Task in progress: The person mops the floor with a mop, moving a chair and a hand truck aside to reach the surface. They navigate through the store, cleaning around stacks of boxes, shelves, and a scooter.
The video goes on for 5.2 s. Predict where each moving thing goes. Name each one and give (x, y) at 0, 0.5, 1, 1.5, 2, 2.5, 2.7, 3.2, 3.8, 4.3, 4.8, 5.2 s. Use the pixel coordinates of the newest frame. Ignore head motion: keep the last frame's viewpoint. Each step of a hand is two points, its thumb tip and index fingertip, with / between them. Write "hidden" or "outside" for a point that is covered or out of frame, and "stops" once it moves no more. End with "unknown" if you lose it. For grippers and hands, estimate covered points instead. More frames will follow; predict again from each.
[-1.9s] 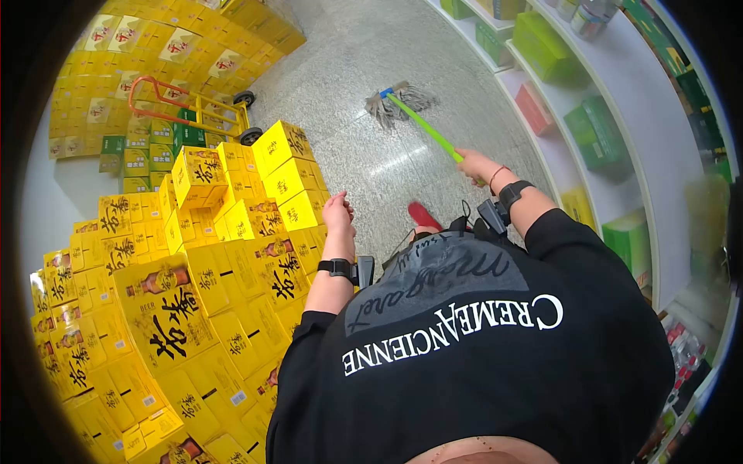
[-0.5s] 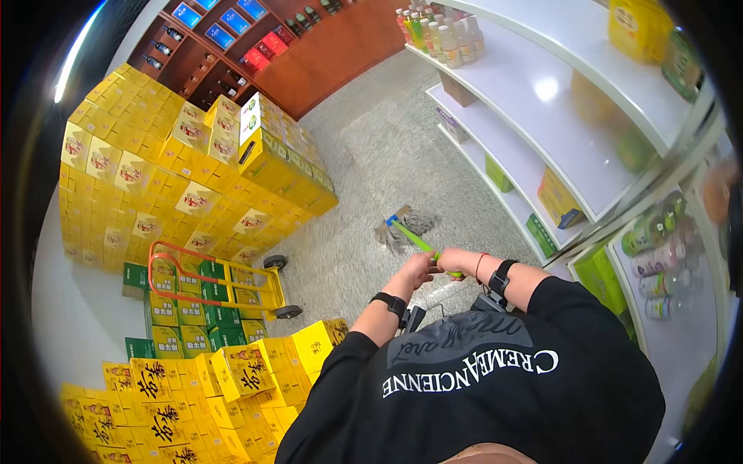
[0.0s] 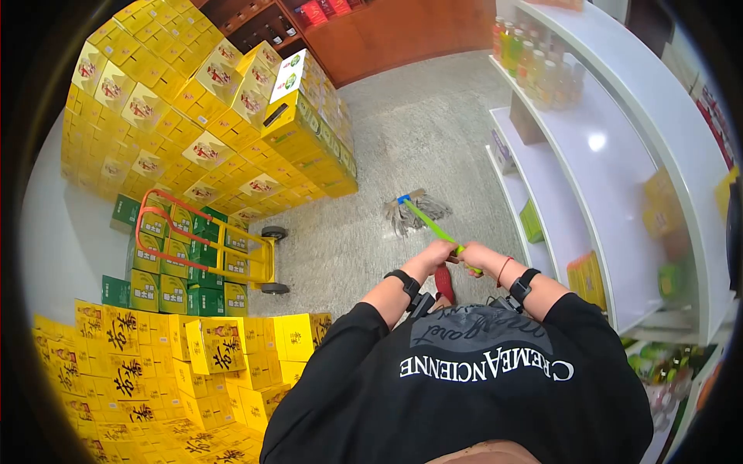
string mop with green handle: (420, 215) (412, 130) (424, 72) (415, 54) (403, 34) (434, 24) (440, 14) (453, 11) (467, 3) (495, 7) (528, 12) (549, 18)
left hand: (459, 246)/(461, 252) (446, 155)/(447, 164) (439, 88)/(442, 94) (432, 67)/(435, 72) (415, 41)/(417, 47) (433, 34)/(436, 39) (437, 22)/(439, 27) (445, 15)/(445, 18) (455, 4)/(458, 8) (480, 4)/(484, 8) outside/(514, 5) (531, 5)/(537, 12)
right hand: (457, 258)/(459, 260) (444, 164)/(446, 167) (437, 88)/(435, 90) (429, 67)/(431, 69) (412, 43)/(413, 45) (424, 27)/(425, 30) (427, 15)/(426, 19) (451, 18)/(449, 23) (460, 5)/(459, 10) (486, 10)/(484, 13) (517, 12)/(515, 14) (540, 18)/(537, 20)

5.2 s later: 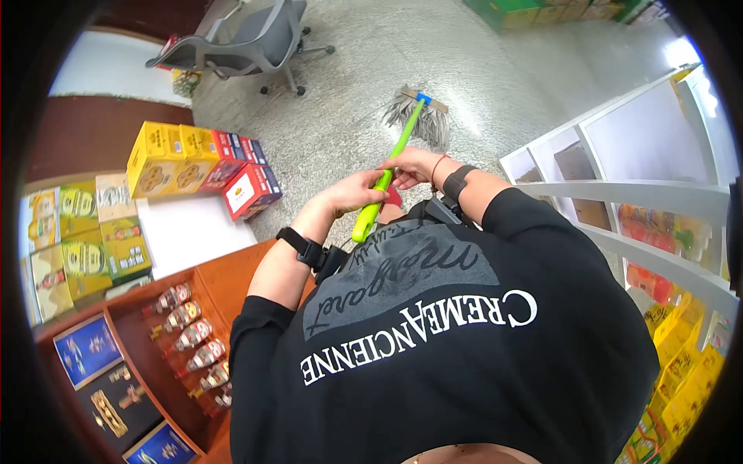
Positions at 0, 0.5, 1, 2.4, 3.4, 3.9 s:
string mop with green handle: (405, 135) (431, 49) (481, 20) outside (640, 9) (646, 7)
left hand: (390, 197)/(390, 174) (401, 74)/(411, 73) (460, 30)/(465, 33) outside/(596, 2) (639, 9)/(636, 11) unknown
right hand: (384, 165)/(389, 175) (412, 68)/(412, 78) (467, 37)/(463, 42) (593, 3)/(589, 4) (634, 10)/(632, 11) (642, 10)/(640, 11)

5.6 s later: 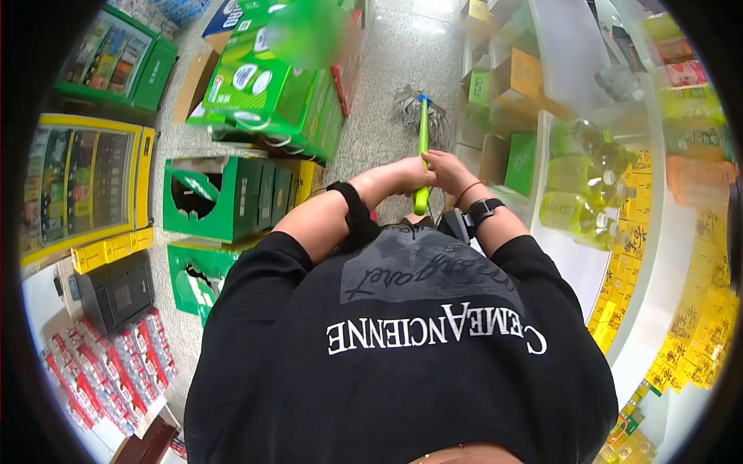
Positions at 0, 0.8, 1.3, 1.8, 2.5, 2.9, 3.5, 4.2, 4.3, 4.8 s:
string mop with green handle: (424, 129) (448, 5) outside outside outside outside outside outside outside outside
left hand: (433, 181)/(432, 177) (452, 25)/(450, 27) outside outside outside outside outside outside outside outside
right hand: (421, 166)/(420, 161) (440, 22)/(437, 28) outside outside outside outside outside outside outside outside

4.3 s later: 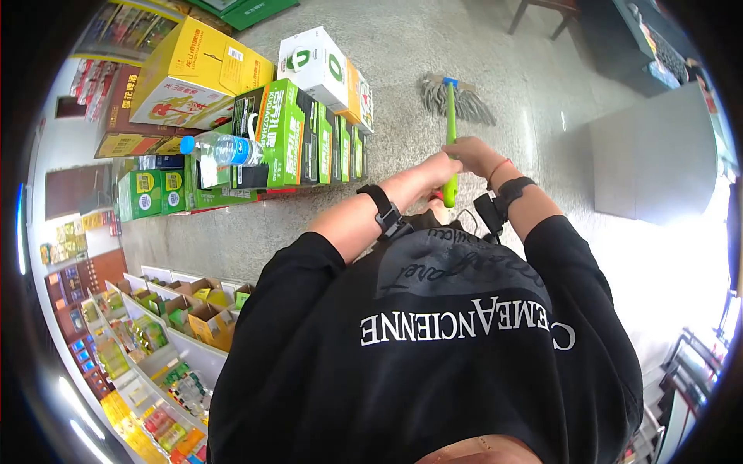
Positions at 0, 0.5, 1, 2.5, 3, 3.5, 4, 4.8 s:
string mop with green handle: (452, 116) (467, 41) outside outside outside outside (196, 4) (161, 38)
left hand: (461, 168)/(461, 168) (510, 81)/(507, 88) (512, 13)/(512, 26) outside outside outside outside (176, 23)/(179, 23)
right hand: (446, 152)/(447, 154) (491, 89)/(485, 86) (491, 20)/(491, 25) outside outside outside outside (173, 15)/(176, 16)

